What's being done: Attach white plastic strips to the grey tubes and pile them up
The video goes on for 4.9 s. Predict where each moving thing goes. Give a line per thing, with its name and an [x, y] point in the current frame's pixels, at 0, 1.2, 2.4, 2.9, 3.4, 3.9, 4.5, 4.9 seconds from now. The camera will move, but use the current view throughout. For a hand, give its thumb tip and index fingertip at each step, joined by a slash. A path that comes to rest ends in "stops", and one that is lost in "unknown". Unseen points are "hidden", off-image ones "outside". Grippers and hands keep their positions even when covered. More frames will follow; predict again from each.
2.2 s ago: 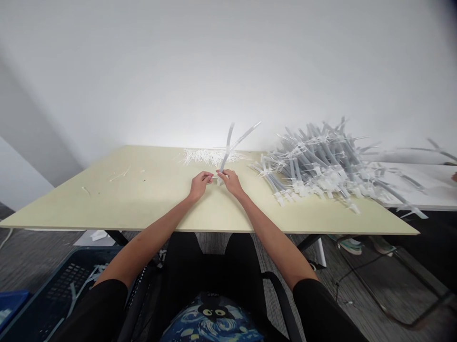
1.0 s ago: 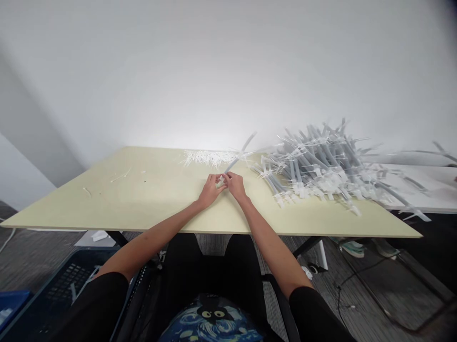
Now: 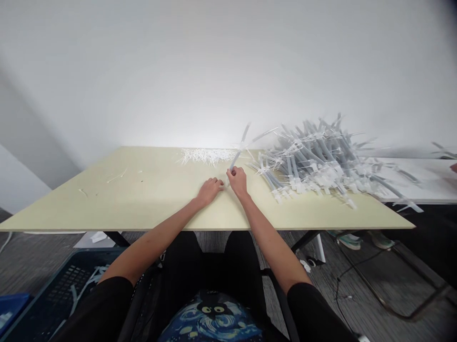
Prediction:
grey forked tube assembly with white connector: [237, 157] [232, 161] [231, 160] [229, 159] [230, 161] [229, 158] stops
left hand: [223, 189]/[223, 186] [206, 172]/[207, 171] [212, 176]/[213, 176] [222, 187]/[220, 175] [223, 187]/[221, 175] [217, 180]/[217, 179] stops
right hand: [229, 170]/[230, 175] [224, 173]/[224, 172] [221, 175]/[224, 175] [221, 175]/[223, 176] [221, 174]/[224, 175] [220, 175]/[222, 174] [218, 175]/[216, 171] [218, 178]/[218, 171]

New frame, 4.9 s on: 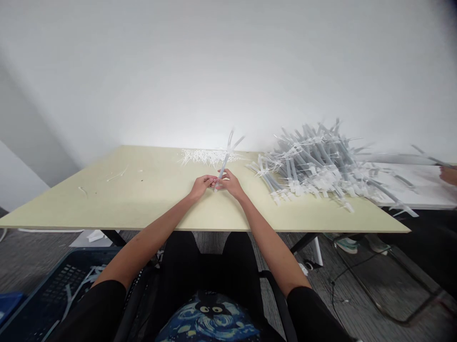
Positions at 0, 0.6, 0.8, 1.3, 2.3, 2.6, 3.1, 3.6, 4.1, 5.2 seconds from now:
right hand: [218, 179]/[218, 172] [219, 180]/[220, 173] [219, 181]/[220, 173] [219, 180]/[219, 174] [218, 180]/[218, 173] [220, 175]/[218, 172] [220, 175]/[216, 172] [217, 183]/[217, 173] [216, 182]/[218, 174] [225, 171]/[223, 170]

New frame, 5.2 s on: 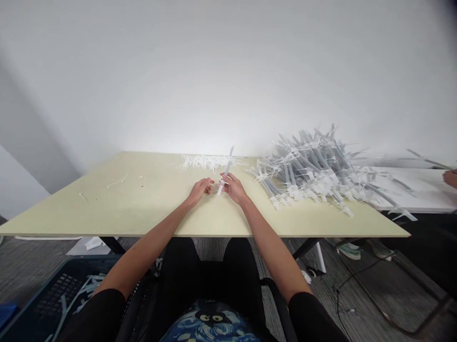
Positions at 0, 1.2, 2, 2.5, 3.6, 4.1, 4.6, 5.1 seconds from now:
grey forked tube assembly with white connector: [228, 168] [226, 171] [227, 171] [228, 169] [228, 170] [231, 169] [240, 171] [242, 155]
left hand: [209, 179]/[214, 183] [214, 185]/[213, 188] [217, 187]/[216, 188] [216, 186]/[217, 189] [213, 187]/[213, 190] [221, 183]/[219, 177] [252, 189]/[245, 176] [203, 178]/[203, 177]
right hand: [224, 176]/[222, 175] [217, 183]/[220, 182] [218, 183]/[220, 184] [219, 183]/[219, 182] [217, 181]/[220, 183] [227, 173]/[225, 173] [241, 166]/[236, 166] [233, 165]/[234, 166]

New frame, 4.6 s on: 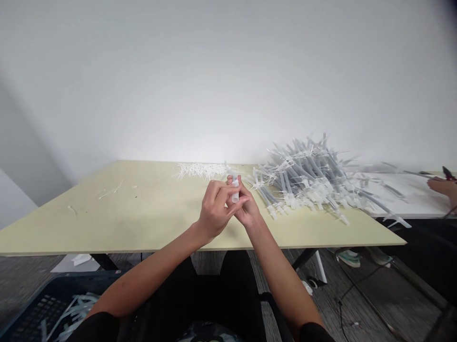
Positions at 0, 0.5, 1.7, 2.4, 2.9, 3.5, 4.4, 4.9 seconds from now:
grey forked tube assembly with white connector: [236, 182] [238, 164] [235, 172] [232, 173] [235, 175] [231, 175] stops
white plastic zip tie: hidden hidden [208, 235] [208, 233] [219, 192] [220, 195] stops
left hand: [247, 201]/[241, 188] [198, 187]/[199, 186] [203, 209]/[205, 205] [208, 245]/[214, 240] [213, 189]/[214, 190] [217, 193]/[218, 198] [227, 209]/[223, 198] [218, 199]/[219, 200]
right hand: [236, 177]/[231, 176] [229, 175]/[229, 175] [227, 187]/[228, 186] [224, 192]/[225, 191] [225, 193]/[225, 191] [223, 194]/[224, 192] stops

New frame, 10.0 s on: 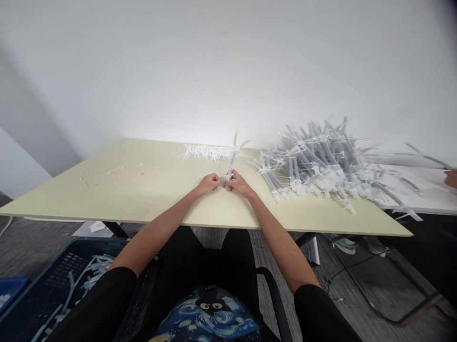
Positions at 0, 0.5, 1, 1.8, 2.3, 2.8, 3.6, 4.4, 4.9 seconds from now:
left hand: [221, 182]/[219, 182] [218, 180]/[217, 180] [218, 173]/[221, 177] [221, 176]/[219, 177] stops

